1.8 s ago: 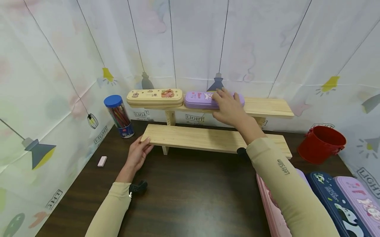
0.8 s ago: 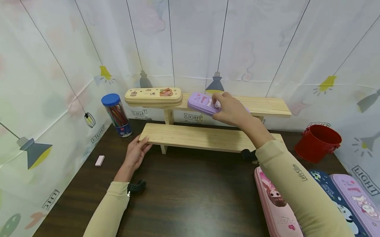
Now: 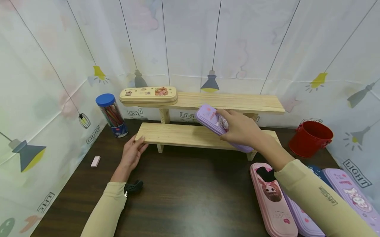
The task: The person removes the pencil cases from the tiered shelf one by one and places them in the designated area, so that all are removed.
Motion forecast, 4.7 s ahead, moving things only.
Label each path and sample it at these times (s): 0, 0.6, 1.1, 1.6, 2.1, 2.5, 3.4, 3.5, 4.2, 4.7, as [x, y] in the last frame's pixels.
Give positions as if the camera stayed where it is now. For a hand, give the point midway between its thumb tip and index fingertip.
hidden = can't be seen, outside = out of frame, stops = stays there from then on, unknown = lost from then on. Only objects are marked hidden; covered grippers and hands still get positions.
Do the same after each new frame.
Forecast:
purple cartoon pencil case: [224, 128] [230, 152] [227, 167] [228, 185] [236, 192] [246, 197] stops
right hand: [223, 124] [229, 146] [225, 161] [223, 176] [231, 181] [242, 184] [226, 154] [220, 149] [187, 119] [170, 100]

